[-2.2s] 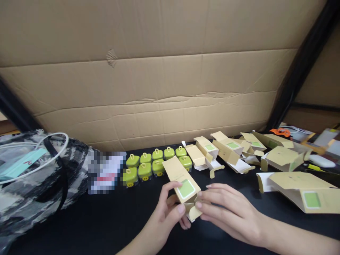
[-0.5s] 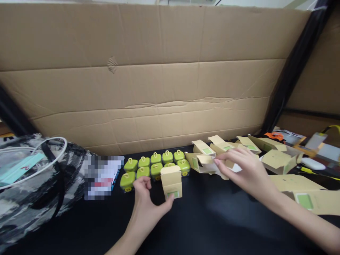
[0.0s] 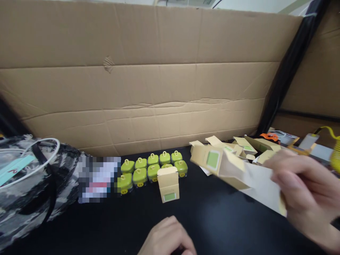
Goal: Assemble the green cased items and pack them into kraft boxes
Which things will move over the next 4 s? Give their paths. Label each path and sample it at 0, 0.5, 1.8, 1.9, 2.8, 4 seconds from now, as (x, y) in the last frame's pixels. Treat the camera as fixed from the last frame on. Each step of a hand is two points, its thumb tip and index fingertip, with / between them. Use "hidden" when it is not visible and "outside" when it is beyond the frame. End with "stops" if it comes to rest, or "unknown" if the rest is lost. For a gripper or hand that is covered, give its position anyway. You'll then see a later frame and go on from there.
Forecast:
kraft box with green label: (223, 164) (172, 221) (181, 205) (180, 205) (188, 213) (188, 179)
right hand: (268, 170)/(260, 183) outside outside outside (213, 242)/(203, 250) (194, 189)/(194, 173)

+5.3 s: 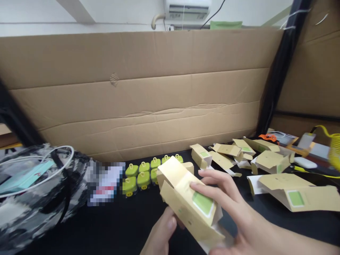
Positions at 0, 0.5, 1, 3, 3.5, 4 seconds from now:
kraft box with green label: (192, 202) (181, 201) (181, 202) (199, 176) stops
kraft box with green label: (201, 156) (201, 156) (201, 156) (201, 156) (200, 153) (208, 132)
left hand: (179, 234)/(183, 208) (186, 235)/(182, 203) (184, 240)/(181, 203) unknown
right hand: outside/(194, 189) (211, 247)/(201, 241) (218, 243)/(195, 235) (208, 187)/(198, 162) (203, 154)/(206, 151) (215, 142)/(219, 129)

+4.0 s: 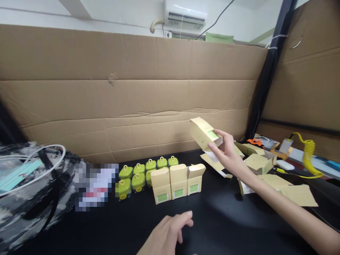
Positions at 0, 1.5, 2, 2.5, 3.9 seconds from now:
kraft box with green label: (205, 135) (179, 196) (181, 198) (184, 196) hidden
left hand: (192, 252)/(193, 214) outside/(183, 214) (182, 239)/(184, 215) (184, 248)/(181, 216) unknown
right hand: (211, 144)/(214, 132) (206, 223)/(197, 233) (205, 225)/(196, 216) (206, 219)/(198, 223) (220, 158)/(215, 156)

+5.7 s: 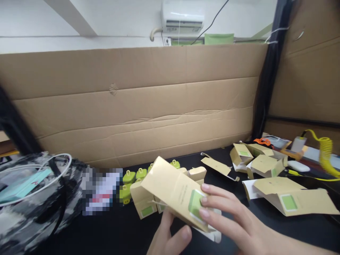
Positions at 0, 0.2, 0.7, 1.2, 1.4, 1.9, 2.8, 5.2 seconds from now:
kraft box with green label: (178, 195) (179, 197) (184, 197) (187, 203) (189, 204) (189, 205) (229, 162) (210, 178)
kraft box with green label: (217, 166) (217, 166) (217, 166) (217, 166) (217, 166) (217, 166) hidden (183, 202)
left hand: (190, 239)/(188, 203) outside/(185, 214) (190, 236)/(181, 208) outside/(184, 211) outside/(186, 214) outside/(191, 216) (191, 222)/(197, 207) (192, 249)/(187, 216)
right hand: (212, 242)/(201, 220) (217, 251)/(204, 235) (216, 248)/(196, 245) unknown

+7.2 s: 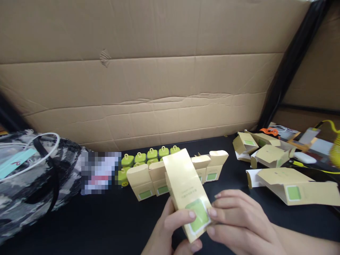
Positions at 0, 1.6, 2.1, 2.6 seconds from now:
kraft box with green label: (189, 195) (190, 142) stops
kraft box with green label: (287, 186) (287, 186) (292, 187) (258, 202)
right hand: (222, 232)/(207, 232) (234, 144)/(228, 141) (288, 197)/(284, 173) (260, 198)/(233, 167)

